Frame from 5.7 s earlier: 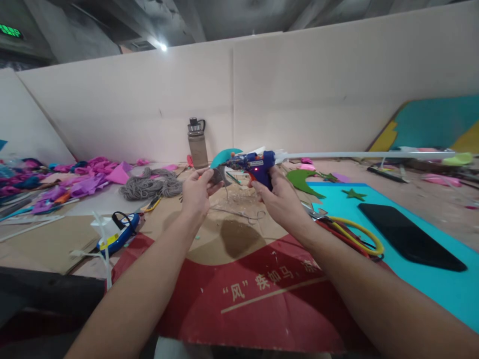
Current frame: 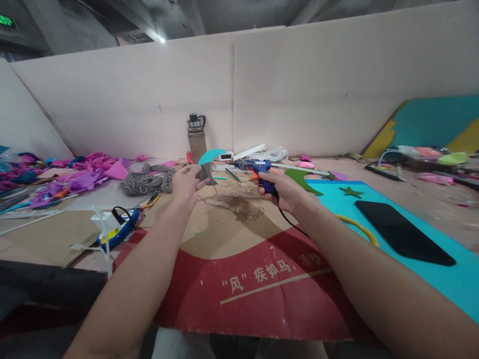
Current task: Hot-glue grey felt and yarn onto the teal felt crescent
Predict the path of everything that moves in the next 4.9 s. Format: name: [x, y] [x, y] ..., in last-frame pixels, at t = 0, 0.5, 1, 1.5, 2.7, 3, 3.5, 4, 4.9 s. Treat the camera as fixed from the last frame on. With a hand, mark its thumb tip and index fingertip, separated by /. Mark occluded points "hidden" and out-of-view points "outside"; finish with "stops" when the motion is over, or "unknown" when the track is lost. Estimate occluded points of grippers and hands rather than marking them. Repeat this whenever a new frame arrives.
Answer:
blue hot glue gun: [264, 176] [258, 165] [253, 166] [251, 166] [252, 186] [250, 189] hidden hidden [254, 187]
teal and grey felt crescent: [207, 165] [215, 169] [216, 170] [217, 169] [215, 160] [217, 159] [232, 164] [239, 166] [241, 170]
left hand: [202, 166]/[197, 167] [211, 168]/[208, 170] [214, 169]/[211, 169] [216, 168]/[213, 169] [207, 163]/[204, 164] [211, 162]/[207, 164] [224, 167]/[221, 167] [230, 172]/[231, 167] [233, 172]/[226, 173]
right hand: [258, 175]/[260, 176] [253, 175]/[254, 170] [249, 177]/[249, 173] [248, 179]/[249, 174] [250, 190]/[251, 187] [254, 182]/[258, 179] [229, 183]/[234, 178] [228, 180]/[234, 175] [249, 169]/[249, 174]

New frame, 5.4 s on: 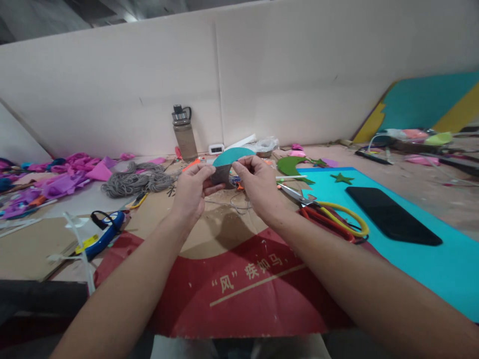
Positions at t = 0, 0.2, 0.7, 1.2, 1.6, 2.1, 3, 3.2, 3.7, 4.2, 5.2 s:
left hand: [217, 168]/[211, 171] [217, 169]/[211, 172] [221, 168]/[215, 171] [219, 168]/[217, 171] [226, 172]/[221, 171] [221, 174]/[218, 173] [227, 175]/[224, 173] [224, 176]/[221, 175] [226, 175]/[222, 176] [224, 173]/[221, 174] [226, 171]/[226, 173]
right hand: [235, 162]/[237, 166] [233, 163]/[236, 170] [234, 164]/[235, 169] [234, 164]/[236, 172] [233, 167]/[237, 174] [231, 169]/[237, 178] [233, 170]/[237, 176] [233, 172]/[234, 177] [231, 172]/[236, 179] [236, 168]/[246, 178] [233, 170]/[235, 174]

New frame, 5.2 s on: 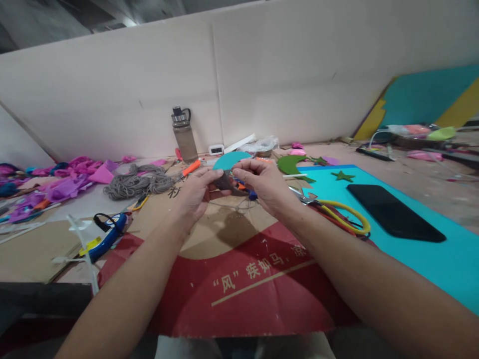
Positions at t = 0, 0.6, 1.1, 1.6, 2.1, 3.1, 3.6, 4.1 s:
teal and grey felt crescent: [228, 168] [235, 183] [233, 167] [213, 165] [218, 171] [196, 165] [222, 175] [204, 169]
left hand: [225, 171]/[226, 173] [223, 190]/[230, 181] [223, 165]/[229, 166] [214, 163]/[212, 168] [221, 169]/[219, 172] [195, 163]/[196, 167] [222, 175]/[220, 177] [202, 170]/[202, 170]
right hand: [232, 170]/[234, 174] [237, 160]/[235, 179] [230, 172]/[241, 182] [225, 185]/[230, 189] [235, 164]/[236, 167] [278, 132]/[278, 150] [246, 165]/[252, 177] [284, 140]/[281, 160]

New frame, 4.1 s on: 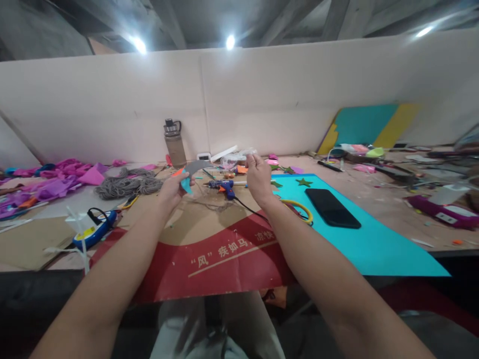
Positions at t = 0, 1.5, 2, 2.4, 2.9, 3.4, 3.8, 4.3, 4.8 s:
blue hot glue gun: [225, 187] [238, 170] [233, 163] [224, 171] [223, 171] [221, 175] stops
teal and grey felt crescent: [191, 174] [190, 183] [193, 183] stops
left hand: [189, 174]/[189, 174] [191, 182]/[191, 184] [194, 188]/[195, 186] [194, 188]/[194, 186] stops
right hand: [250, 153]/[249, 167] [232, 180]/[233, 177] [225, 175]/[227, 171] [219, 184]/[221, 180] [218, 184]/[216, 173] [217, 186]/[216, 178] stops

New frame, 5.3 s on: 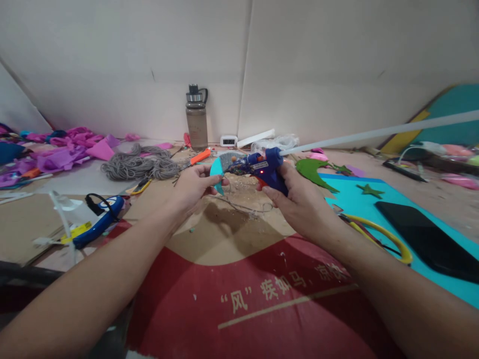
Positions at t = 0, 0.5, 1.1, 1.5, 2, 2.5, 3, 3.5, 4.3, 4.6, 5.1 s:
right hand: [265, 185]/[261, 168] [265, 184]/[259, 168] [264, 185]/[261, 171] [266, 185]/[263, 170] [268, 184]/[263, 164] [269, 183]/[264, 160] [270, 181]/[263, 161] [270, 181]/[265, 158] [271, 178]/[266, 154] [271, 178]/[267, 154] [271, 181]/[265, 159]

